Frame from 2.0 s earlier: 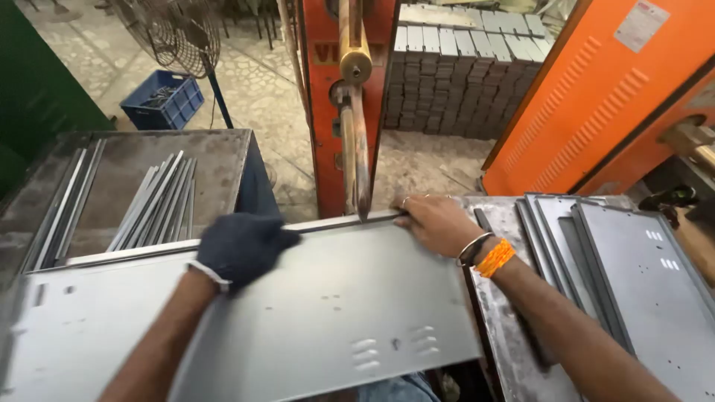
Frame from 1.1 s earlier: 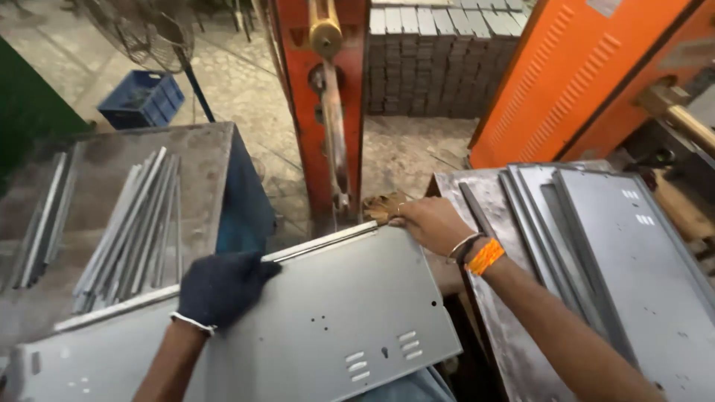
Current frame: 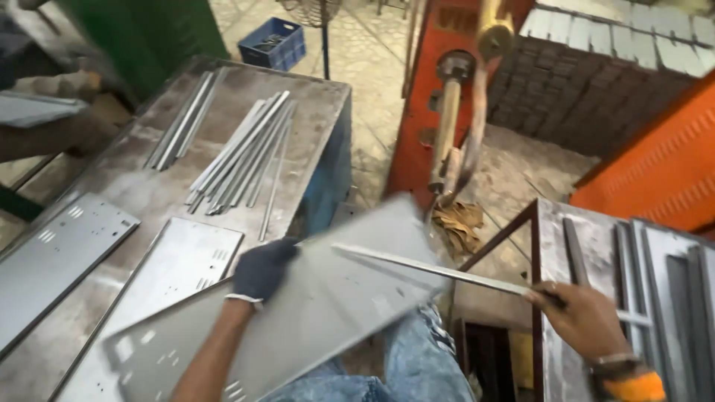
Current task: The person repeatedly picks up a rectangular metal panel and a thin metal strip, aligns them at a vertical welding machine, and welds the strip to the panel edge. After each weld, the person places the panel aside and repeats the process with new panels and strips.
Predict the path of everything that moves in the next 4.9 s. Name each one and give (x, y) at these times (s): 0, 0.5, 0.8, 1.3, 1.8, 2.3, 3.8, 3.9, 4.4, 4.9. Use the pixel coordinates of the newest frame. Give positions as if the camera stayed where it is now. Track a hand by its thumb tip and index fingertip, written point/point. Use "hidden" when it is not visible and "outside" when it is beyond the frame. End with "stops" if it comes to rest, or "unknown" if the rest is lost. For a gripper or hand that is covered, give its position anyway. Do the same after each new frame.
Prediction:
grey vented metal panel: (279, 313) (127, 326) (207, 258) stops
grey vented metal panel: (706, 318) (706, 318) (706, 318) (706, 318) (706, 318) outside (473, 249) (457, 243) (425, 208) (436, 199)
long square metal bar: (492, 284) (389, 273) (392, 283) (578, 353) outside outside (547, 193) (540, 204) (562, 197) (458, 131)
left hand: (288, 254)/(294, 244) (66, 284)/(58, 274) (283, 270)/(290, 260) (519, 332)/(525, 332) (557, 366)/(558, 367) outside (389, 309)/(393, 271) (371, 304)/(372, 286) (362, 175)/(344, 142) (355, 125)/(356, 117)
right hand: (527, 296)/(534, 290) (437, 287)/(440, 280) (437, 301)/(441, 298) (576, 363)/(598, 360) outside outside (536, 264)/(539, 248) (537, 266)/(531, 258) (557, 198)/(561, 192) (486, 136)/(494, 131)

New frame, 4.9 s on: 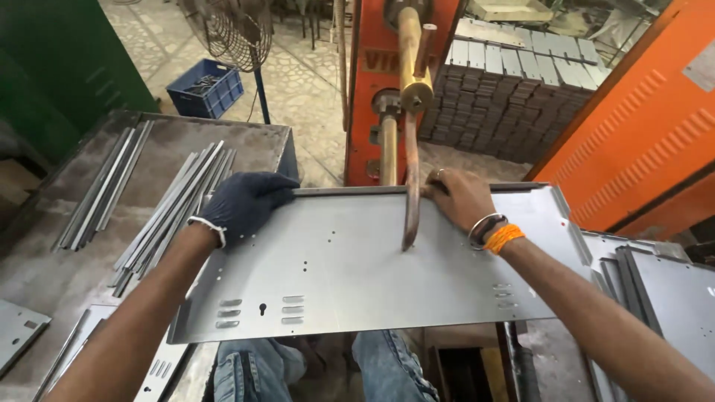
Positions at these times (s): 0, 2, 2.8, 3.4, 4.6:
grey vented metal panel: (385, 262) (371, 257) (373, 255) (376, 254) (388, 298)
long square metal bar: (397, 189) (392, 186) (381, 183) (379, 182) (402, 215)
thin metal strip: hidden (275, 235) (376, 189) (368, 188) (396, 221)
left hand: (289, 196)/(290, 185) (127, 245)/(127, 235) (251, 186)/(254, 178) (220, 165)/(233, 152) (260, 225)/(265, 212)
right hand: (425, 189)/(432, 182) (417, 184)/(417, 182) (418, 188)/(416, 182) (416, 187)/(414, 180) (430, 218)/(439, 218)

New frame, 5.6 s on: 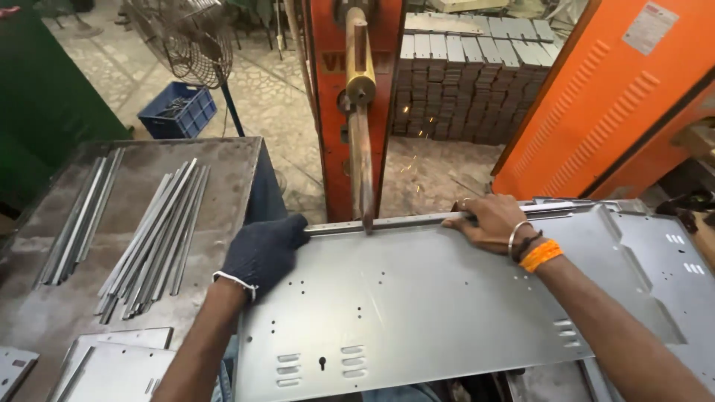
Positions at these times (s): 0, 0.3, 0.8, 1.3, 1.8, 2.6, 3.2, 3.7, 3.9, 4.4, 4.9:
grey vented metal panel: (441, 301) (452, 305) (490, 290) (507, 288) (350, 307) (305, 302) (250, 320) (240, 311) (236, 330) (227, 324) (270, 382)
long square metal bar: (430, 220) (435, 231) (482, 210) (494, 215) (347, 225) (290, 232) (242, 242) (231, 243) (231, 251) (217, 252) (246, 298)
thin metal strip: (425, 226) (430, 237) (471, 217) (484, 222) (347, 232) (320, 236) (299, 239) (289, 241) (286, 244) (282, 245) (307, 289)
left hand: (292, 241)/(299, 232) (302, 243)/(301, 239) (327, 202)/(320, 173) (336, 199)/(333, 170) (230, 249)/(219, 237) (349, 235)/(326, 235) (286, 246)/(268, 243) (273, 251)/(253, 254) (272, 255)/(253, 255) (263, 254)/(243, 258) (292, 303)/(265, 306)
right hand: (444, 223)/(465, 218) (446, 233)/(466, 227) (485, 215)/(516, 216) (507, 219)/(528, 213) (423, 221)/(434, 216) (393, 229)/(405, 227) (412, 231)/(409, 223) (415, 226)/(404, 199) (408, 216)/(400, 200) (402, 223)/(395, 211) (415, 260)/(419, 247)

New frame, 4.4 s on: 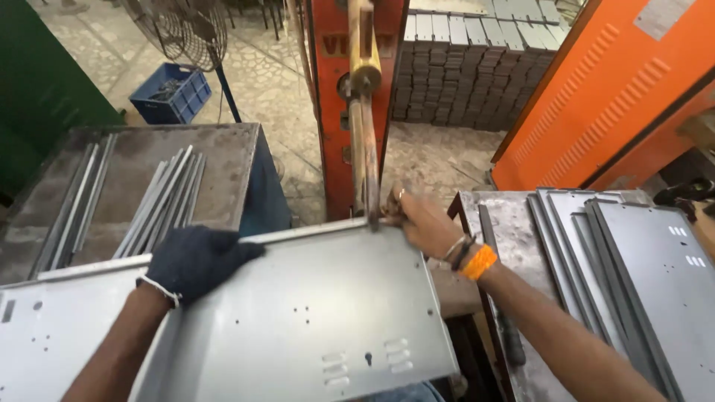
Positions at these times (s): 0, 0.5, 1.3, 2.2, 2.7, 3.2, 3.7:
grey vented metal panel: (223, 326) (269, 385) outside outside outside hidden hidden
long square metal bar: (212, 247) (243, 293) (319, 320) (391, 315) (370, 359) (649, 401) (698, 398)
thin metal strip: (279, 239) (306, 284) hidden hidden hidden hidden hidden
left hand: (260, 248)/(240, 252) (291, 298)/(263, 301) (321, 332)/(300, 325) outside (334, 333)/(348, 331) (460, 361)/(463, 350) (503, 364)/(506, 361)
right hand: (404, 216)/(396, 203) (417, 254)/(421, 240) (345, 336)/(349, 298) (414, 343)/(416, 342) (391, 378)/(400, 369) (626, 381)/(630, 375) (672, 374)/(684, 374)

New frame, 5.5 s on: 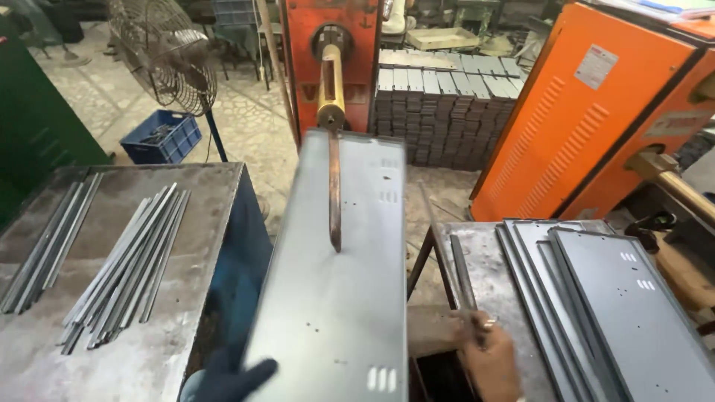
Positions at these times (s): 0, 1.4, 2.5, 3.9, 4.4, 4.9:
grey vented metal panel: hidden (307, 273) (334, 251) (336, 260) (321, 267) (309, 272)
long square metal bar: (467, 301) (296, 204) (326, 195) (331, 198) (316, 201) (309, 202)
thin metal strip: hidden hidden (141, 254) hidden hidden (191, 274)
right hand: (459, 323)/(456, 316) (330, 204)/(337, 202) (357, 210)/(364, 204) (357, 209)/(361, 203) (342, 201)/(349, 201) (320, 199)/(333, 190)

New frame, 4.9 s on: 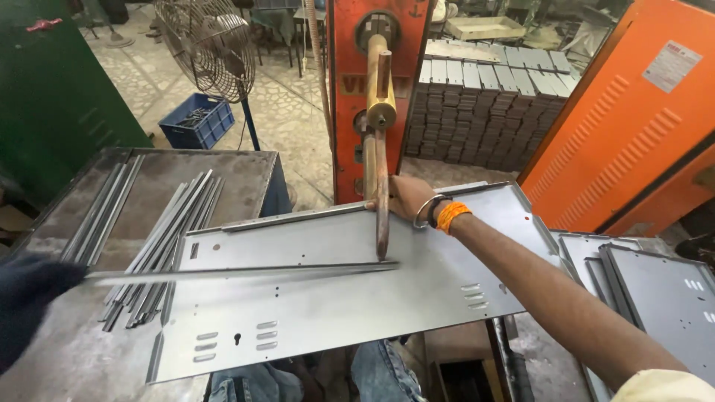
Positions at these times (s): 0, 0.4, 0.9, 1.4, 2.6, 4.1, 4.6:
grey vented metal panel: (352, 279) (342, 283) (347, 283) (358, 282) (348, 276) (364, 304) (381, 344)
long square metal bar: (357, 207) (351, 206) (355, 206) (362, 207) (343, 206) (367, 226) (395, 253)
thin metal strip: (235, 271) (232, 269) (256, 240) (353, 215) (345, 212) (363, 231) (389, 258)
left hand: (35, 274)/(55, 273) (116, 248)/(135, 248) (99, 262)/(120, 252) (244, 230)/(236, 228) (195, 218)/(200, 202) (232, 246)/(236, 236) (244, 270)/(251, 254)
right hand: (370, 205)/(383, 195) (371, 205)/(379, 200) (370, 205)/(377, 195) (370, 205)/(377, 200) (363, 209)/(369, 206) (394, 226)/(400, 226) (407, 256)/(428, 259)

